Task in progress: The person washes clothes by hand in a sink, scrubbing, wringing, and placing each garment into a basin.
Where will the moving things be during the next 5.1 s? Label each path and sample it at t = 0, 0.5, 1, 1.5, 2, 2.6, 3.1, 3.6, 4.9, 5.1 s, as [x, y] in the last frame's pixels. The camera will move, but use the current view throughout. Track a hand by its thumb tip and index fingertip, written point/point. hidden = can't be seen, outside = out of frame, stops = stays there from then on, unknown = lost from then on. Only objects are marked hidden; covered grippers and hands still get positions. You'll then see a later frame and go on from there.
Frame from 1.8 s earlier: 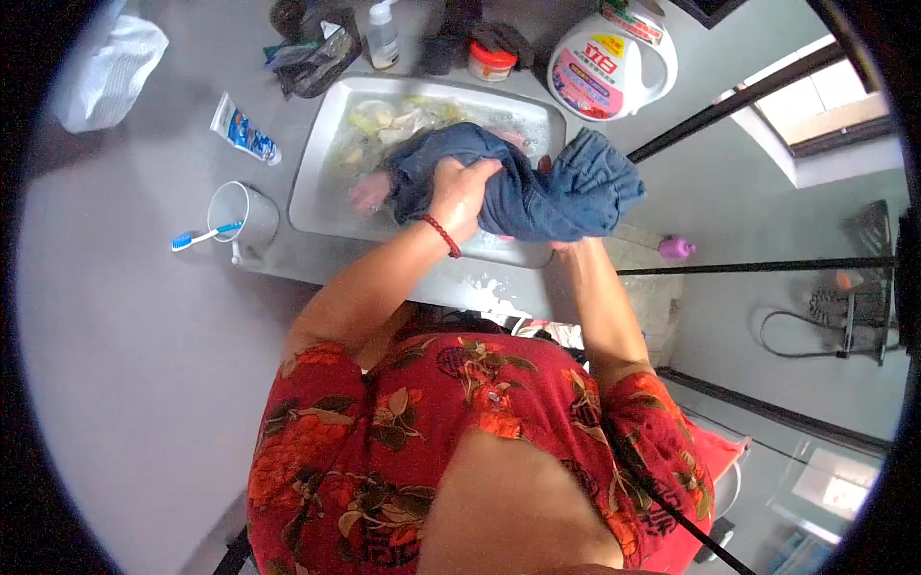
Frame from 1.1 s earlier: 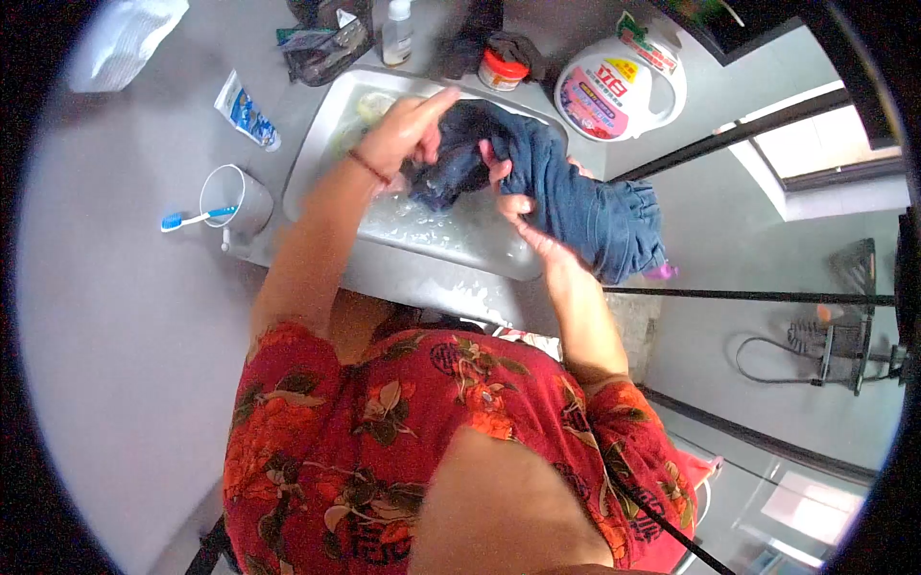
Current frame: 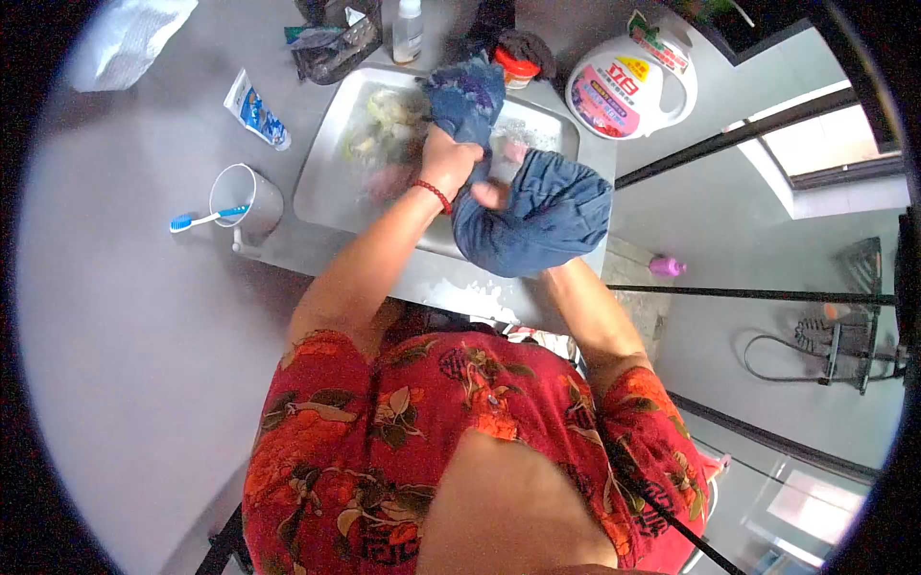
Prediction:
blue denim pants: [518, 223] [547, 237] [552, 228] [551, 257] [542, 246] [561, 234] [561, 232] [518, 214] [507, 151] [486, 178]
left hand: [476, 153]/[472, 124] [506, 182]/[504, 150] [433, 120]/[489, 125] [497, 146]/[497, 137] [492, 148]/[487, 135] [525, 132]/[521, 99] [577, 162]/[589, 176] [517, 211]/[576, 174] [453, 82]/[445, 79] [465, 84]/[471, 86]
right hand: [471, 189]/[499, 161] [504, 162]/[493, 159] [535, 156]/[488, 149] [471, 200]/[462, 189] [460, 185]/[523, 129] [474, 201]/[467, 159] [459, 230]/[433, 187] [520, 149]/[532, 136] [547, 102]/[546, 65] [489, 138]/[485, 87]

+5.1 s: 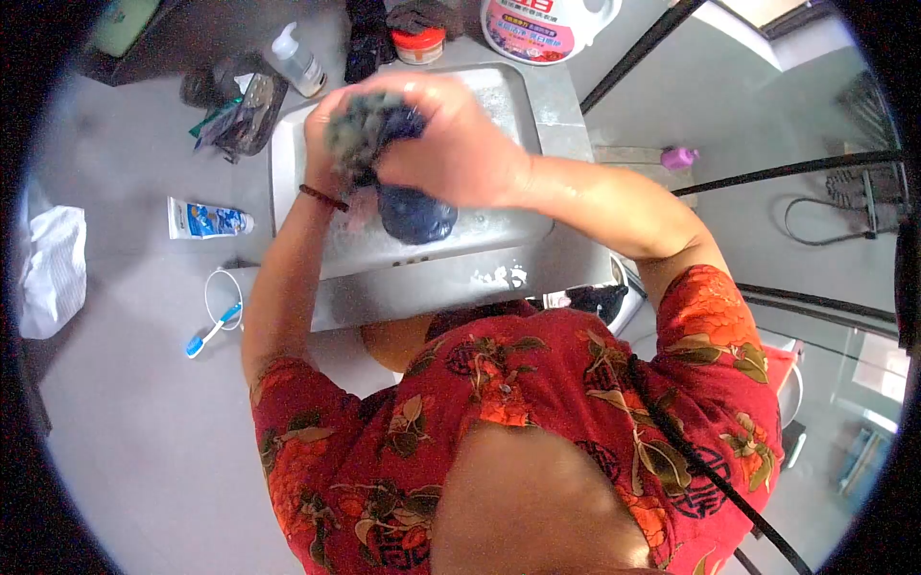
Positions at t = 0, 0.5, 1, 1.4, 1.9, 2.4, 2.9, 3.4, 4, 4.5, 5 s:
blue denim pants: [410, 194] [424, 194] [532, 195] [635, 287] [636, 306] [626, 313] [610, 301] [595, 296] stops
left hand: [360, 97]/[370, 93] [425, 117]/[416, 116] [616, 180]/[622, 172] [723, 337]/[728, 330] [743, 336]/[741, 329] [718, 339]/[717, 330] [689, 320]/[693, 311] [672, 284]/[671, 278] [407, 173]/[385, 127] [428, 153]/[424, 150] [468, 147]/[454, 146]
right hand: [382, 163]/[342, 118] [408, 191]/[383, 165] [690, 188]/[678, 143] [726, 306]/[739, 285] [733, 363]/[731, 334] [693, 346]/[705, 338] [673, 336]/[678, 329] [688, 265]/[687, 255] [474, 189]/[476, 152] [455, 140]/[454, 149] [463, 146]/[442, 143]

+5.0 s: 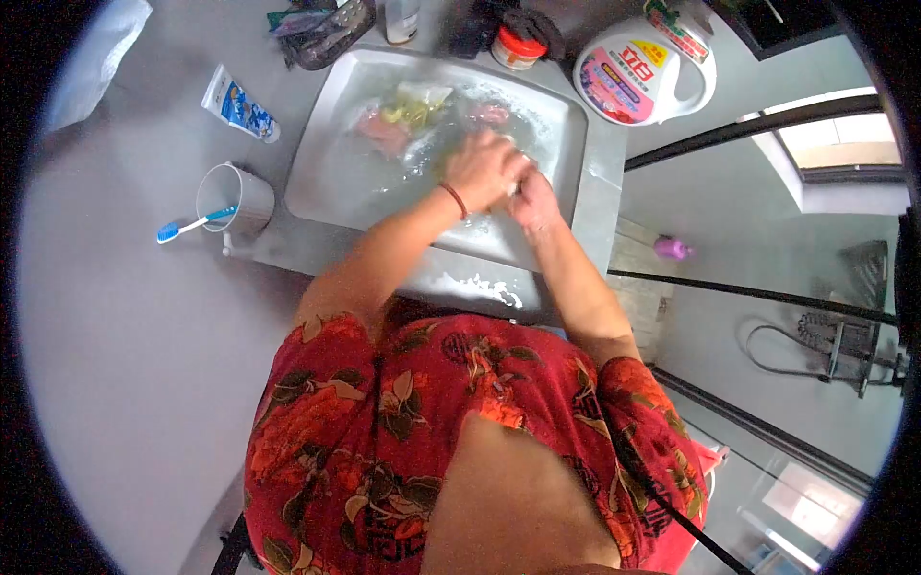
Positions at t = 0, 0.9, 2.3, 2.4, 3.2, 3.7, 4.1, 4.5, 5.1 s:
white and lilac underwear: hidden [482, 133] [503, 144] [509, 114] [516, 177] [509, 168] [499, 188] [512, 185] [491, 191]
left hand: [524, 161]/[508, 155] [492, 111]/[489, 87] [482, 83]/[480, 81] [462, 57]/[463, 55] [519, 173]/[520, 166] [506, 138]/[500, 133] [503, 174]/[505, 169] [535, 156]/[526, 152] [488, 164]/[485, 164]
right hand: [515, 158]/[497, 146] [480, 169]/[492, 136] [554, 154]/[553, 142] [588, 141]/[580, 131] [528, 157]/[512, 159] [534, 145]/[527, 145] [509, 169]/[503, 168] [525, 145]/[512, 147] [513, 188]/[519, 171]

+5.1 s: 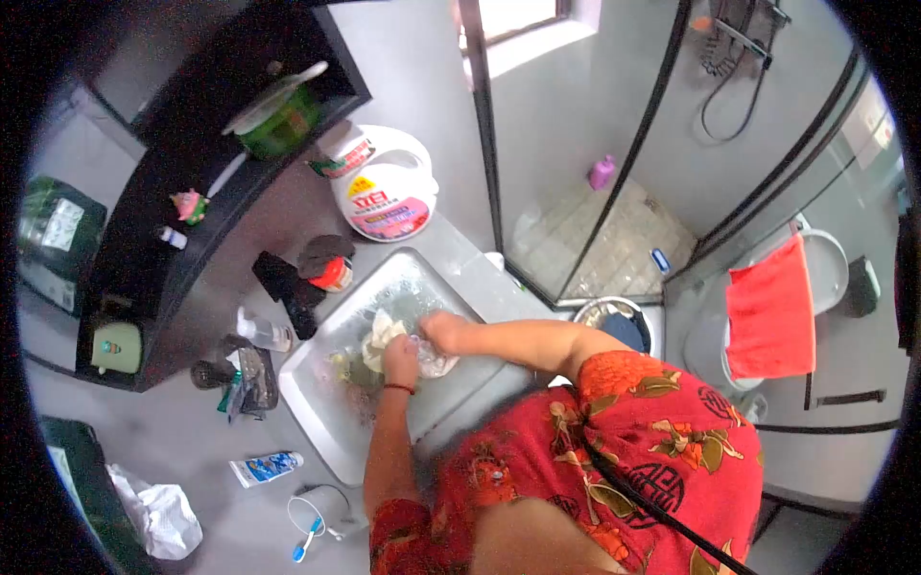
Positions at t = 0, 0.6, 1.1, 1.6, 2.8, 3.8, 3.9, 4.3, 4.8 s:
white and lilac underwear: [429, 355] [357, 314] [426, 335] [429, 325] [388, 331] [426, 370] [422, 372] [427, 340] [397, 370]
left hand: [409, 344]/[408, 345] [283, 332]/[282, 327] [416, 355]/[399, 333] [418, 330]/[413, 321] [348, 339]/[350, 324] [392, 346]/[405, 341] [385, 343]/[399, 337] [424, 333]/[412, 322] [379, 344]/[385, 334]
right hand: [435, 339]/[425, 327] [415, 255]/[407, 241] [442, 321]/[430, 310] [413, 316]/[408, 330] [398, 311]/[382, 330] [399, 347]/[408, 336] [398, 346]/[406, 337] [428, 310]/[416, 327] [411, 365]/[413, 353]

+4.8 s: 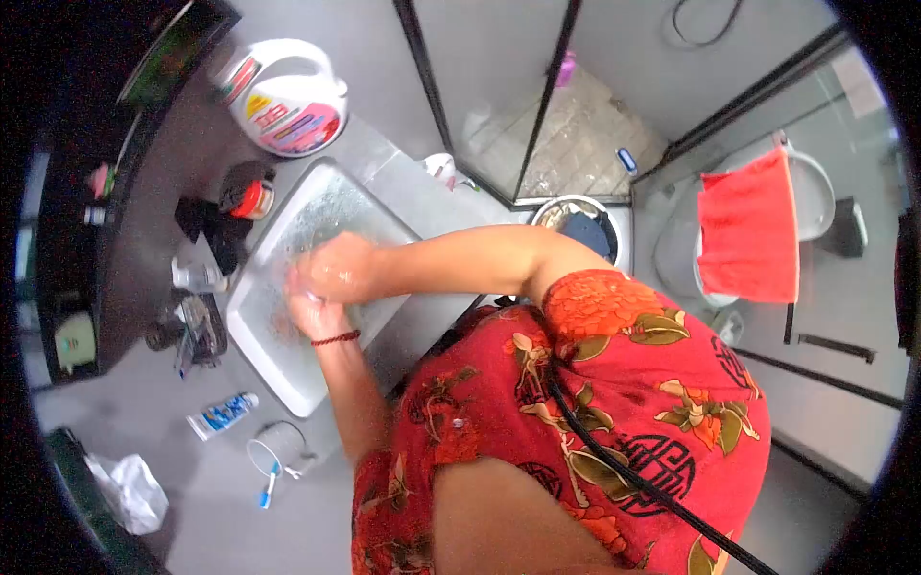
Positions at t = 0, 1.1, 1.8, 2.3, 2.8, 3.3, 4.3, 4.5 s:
white and lilac underwear: [314, 292] [617, 223] hidden hidden hidden hidden hidden hidden
pale yellow underwear: [327, 312] [327, 312] [327, 312] [303, 288] [343, 302] [346, 272] [308, 285] [303, 292]
pink sock with white cuff: hidden [378, 261] [378, 261] [345, 272] [327, 268] [354, 228] hidden hidden
left hand: [297, 266]/[303, 254] [617, 205]/[614, 201] [356, 255]/[338, 246] [310, 268]/[311, 264] [296, 272]/[295, 267] [352, 286]/[342, 279] [299, 303]/[294, 293] [279, 299]/[290, 299]
right hand: [320, 285]/[324, 272] [622, 202]/[620, 203] [402, 237]/[394, 237] [324, 258]/[324, 272] [313, 250]/[307, 262] [367, 255]/[344, 227] [314, 218]/[304, 218] [309, 228]/[307, 232]

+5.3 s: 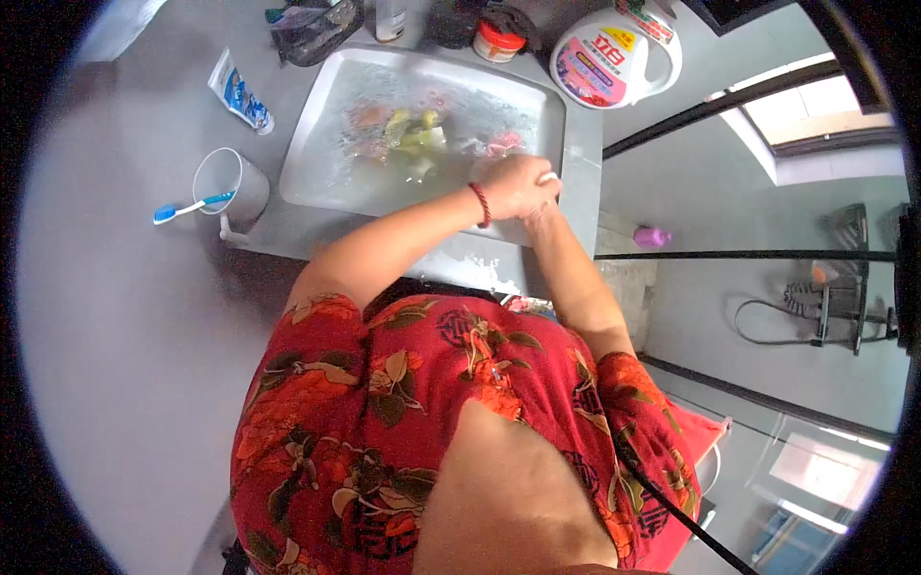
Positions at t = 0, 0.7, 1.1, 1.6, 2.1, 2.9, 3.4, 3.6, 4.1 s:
pale yellow underwear: [544, 180] [481, 202] [515, 185] [493, 190] [510, 149] [525, 179] [501, 185] [497, 191] [620, 234]
left hand: [552, 181]/[532, 182] [481, 186]/[475, 185] [538, 158]/[530, 157] [492, 163]/[483, 164] [500, 114]/[497, 125] [500, 181]/[536, 149] [493, 180]/[497, 167] [496, 194]/[501, 179] [596, 243]/[604, 214]
right hand: [515, 151]/[492, 150] [497, 172]/[492, 168] [505, 152]/[491, 149] [529, 159]/[523, 162] [529, 134]/[508, 130] [518, 161]/[506, 165] [492, 187]/[495, 165] [507, 200]/[510, 183] [610, 253]/[619, 214]

